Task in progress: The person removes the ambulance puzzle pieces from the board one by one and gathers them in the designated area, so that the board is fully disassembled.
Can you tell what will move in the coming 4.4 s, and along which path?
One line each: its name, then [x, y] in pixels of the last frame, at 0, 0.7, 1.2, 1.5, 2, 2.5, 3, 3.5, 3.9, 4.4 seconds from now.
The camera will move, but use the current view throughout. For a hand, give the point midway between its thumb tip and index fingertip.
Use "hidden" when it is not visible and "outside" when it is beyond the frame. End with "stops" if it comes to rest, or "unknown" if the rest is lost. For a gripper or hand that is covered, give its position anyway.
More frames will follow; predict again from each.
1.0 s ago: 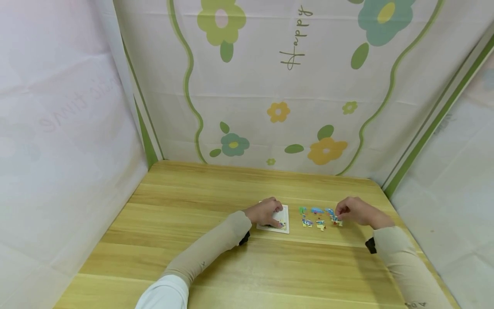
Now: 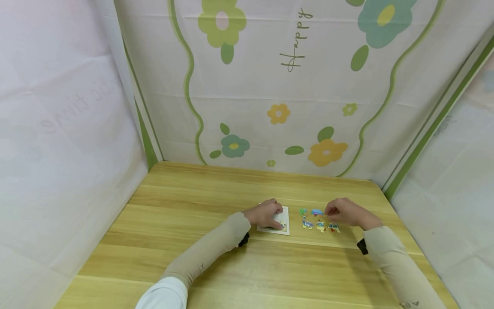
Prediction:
puzzle piece with dark blue stripes: hidden [263, 225] [264, 224] [264, 223] [264, 222] [264, 221] [282, 218] [308, 227] [311, 235] [310, 238]
left hand: [284, 222] [265, 219] [264, 223] stops
right hand: [328, 220] [279, 220] [266, 224] [266, 225] [265, 223] [264, 219] [284, 215] [312, 224] [314, 232] [312, 231]

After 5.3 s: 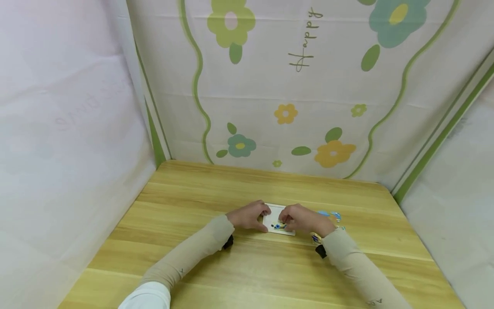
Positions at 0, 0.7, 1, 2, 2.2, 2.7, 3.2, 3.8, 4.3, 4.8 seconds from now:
wide puzzle piece with blue wheel and dark tab: [277, 227] [278, 227] [278, 226] [310, 227] [322, 231] [331, 239] stops
right hand: [283, 228] [282, 230] [281, 227] [315, 227] [328, 230] [337, 238] [335, 240] [316, 229] [291, 224] [287, 228]

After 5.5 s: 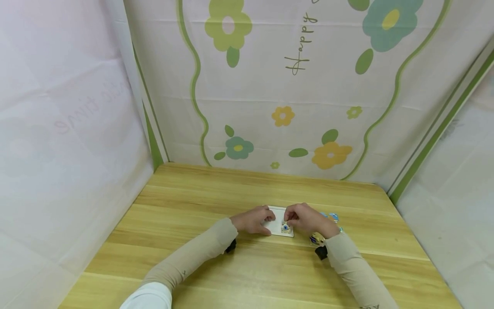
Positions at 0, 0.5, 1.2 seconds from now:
yellow corner puzzle piece with blue wheel: [286, 227] [299, 225] [342, 238]
right hand: [288, 225] [302, 223] [345, 236]

